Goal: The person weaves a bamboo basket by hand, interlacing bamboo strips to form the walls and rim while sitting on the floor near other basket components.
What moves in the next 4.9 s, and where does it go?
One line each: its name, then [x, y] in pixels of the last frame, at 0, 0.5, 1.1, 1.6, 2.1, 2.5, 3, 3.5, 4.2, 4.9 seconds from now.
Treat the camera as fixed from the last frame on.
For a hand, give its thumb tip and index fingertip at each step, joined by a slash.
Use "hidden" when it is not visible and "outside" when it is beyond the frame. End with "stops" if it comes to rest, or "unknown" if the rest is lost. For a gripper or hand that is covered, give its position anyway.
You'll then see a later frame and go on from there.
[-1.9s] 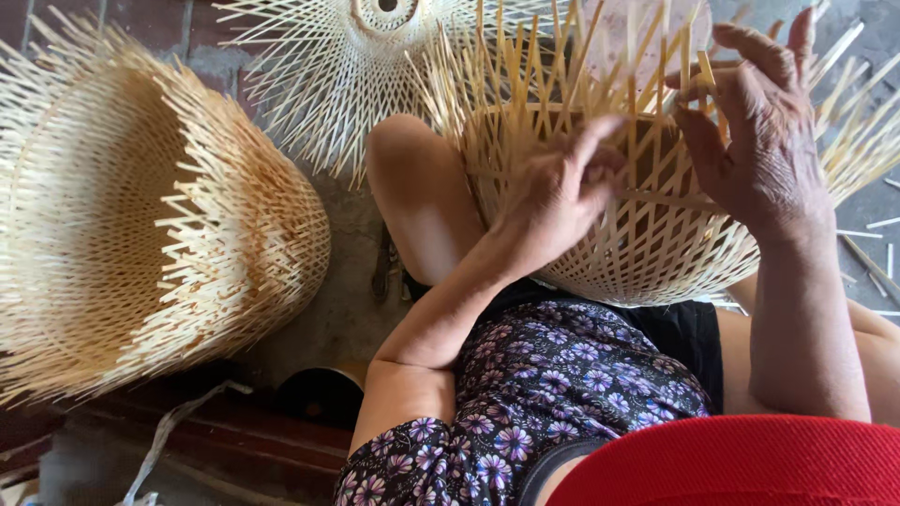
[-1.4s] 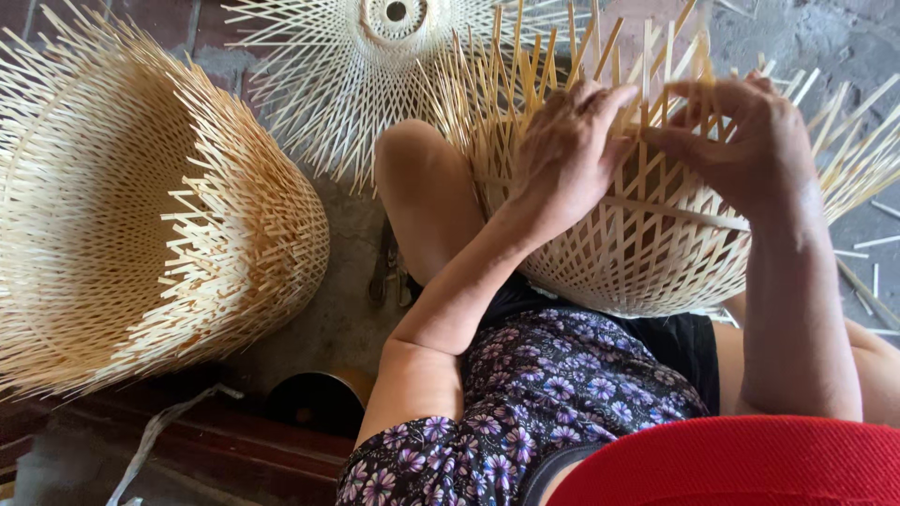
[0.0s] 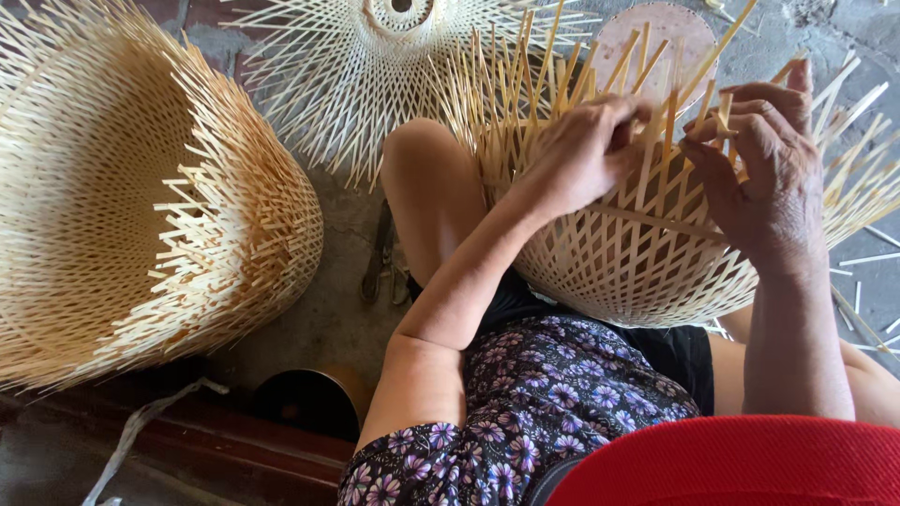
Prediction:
unfinished open-weave bamboo basket: [647, 208] [650, 207] [648, 207] [641, 203] [643, 206] [644, 208] [673, 204] [664, 214] [630, 199] [626, 210]
left hand: [644, 147]/[645, 125] [653, 161]/[650, 154] [640, 167]/[639, 161] [640, 165]/[632, 98] [632, 160]/[624, 147] [626, 159]/[627, 147] [579, 159]/[558, 115] [535, 119]/[514, 87] [441, 101]/[426, 99] [439, 123]/[436, 112]
right hand: [684, 145]/[704, 143] [673, 120]/[684, 82] [657, 136]/[679, 100] [674, 138]/[693, 120] [677, 143]/[693, 141] [638, 141]/[662, 128] outside [843, 227]/[861, 197] [833, 226]/[826, 195] [801, 220]/[767, 183]

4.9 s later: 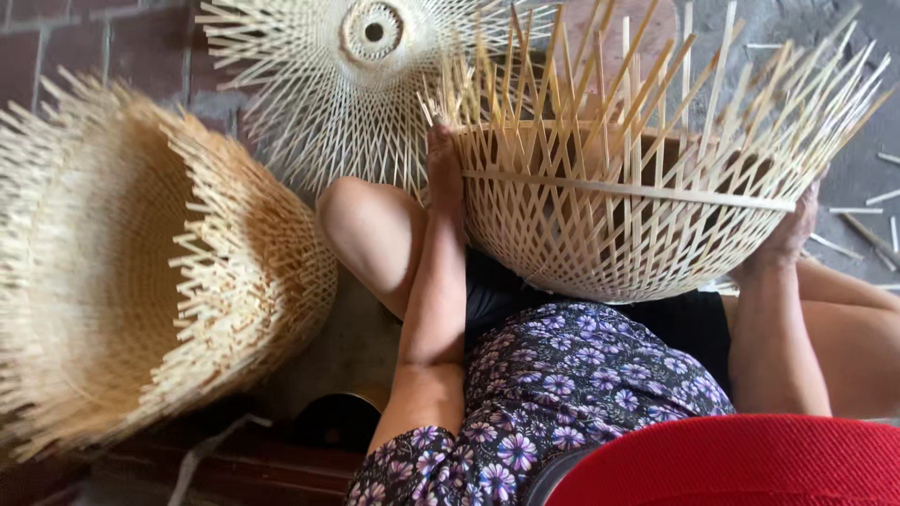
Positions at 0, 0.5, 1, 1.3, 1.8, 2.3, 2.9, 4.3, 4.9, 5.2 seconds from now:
left hand: [437, 124]/[435, 115] [596, 202]/[576, 156] [600, 225]/[596, 169] [602, 223]/[597, 170] [601, 221]/[598, 170] [601, 226]/[601, 180] [610, 207]/[611, 187] [608, 165]/[606, 139] [601, 177]/[602, 155] [602, 194]/[601, 164]
right hand: [816, 172]/[776, 139] [819, 183]/[804, 157] [837, 208]/[850, 191] [636, 239]/[651, 241] [638, 232]/[649, 238] [632, 238]/[643, 241] [722, 205]/[725, 218] [657, 132]/[670, 114] [659, 117]/[681, 115] [667, 116]/[686, 107]

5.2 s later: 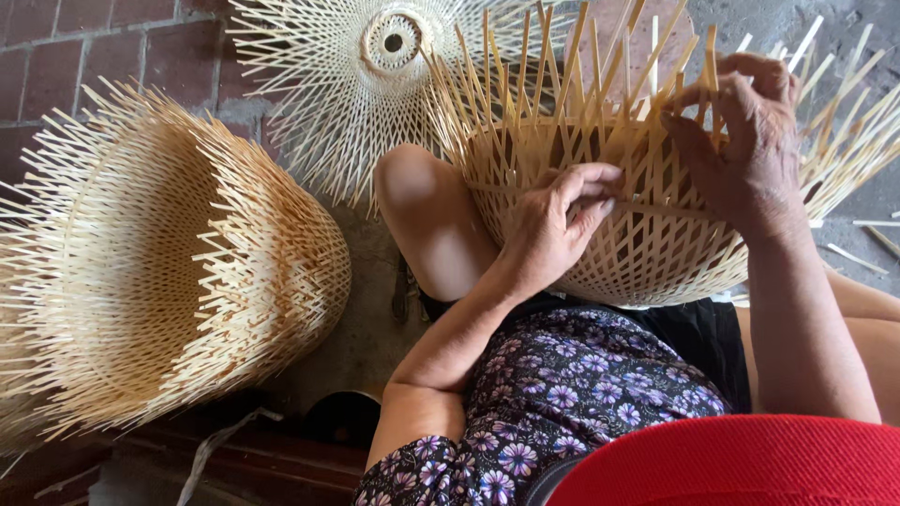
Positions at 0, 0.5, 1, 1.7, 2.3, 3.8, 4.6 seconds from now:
unfinished open-weave bamboo basket: [636, 194] [634, 189] [633, 193] [635, 194] [635, 188] [612, 193] [617, 188]
left hand: [610, 204]/[607, 175] [640, 157]/[629, 156] [636, 165]/[628, 144] [646, 174]/[617, 122] [609, 197]/[583, 144] [625, 195]/[554, 131] [637, 192]/[552, 128]
right hand: [672, 124]/[692, 114] [672, 124]/[692, 105] [666, 120]/[668, 90] [650, 124]/[668, 86] [640, 123]/[671, 82] [601, 116]/[612, 93] [588, 103]/[598, 58]

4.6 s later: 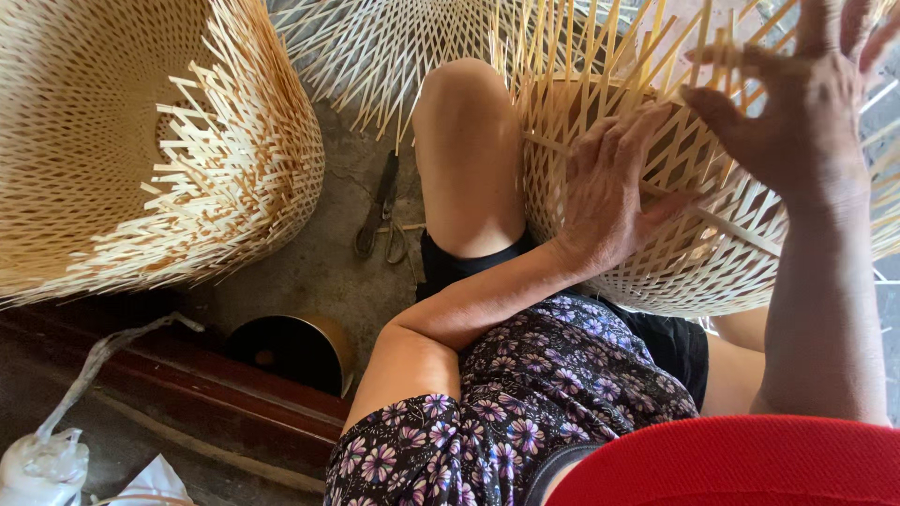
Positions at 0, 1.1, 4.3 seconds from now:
unfinished open-weave bamboo basket: [682, 191] [671, 192] [606, 209]
left hand: [699, 201]/[655, 108] [634, 140]/[622, 131] [437, 101]/[428, 83]
right hand: [685, 95]/[711, 52] [691, 103]/[711, 73] unknown

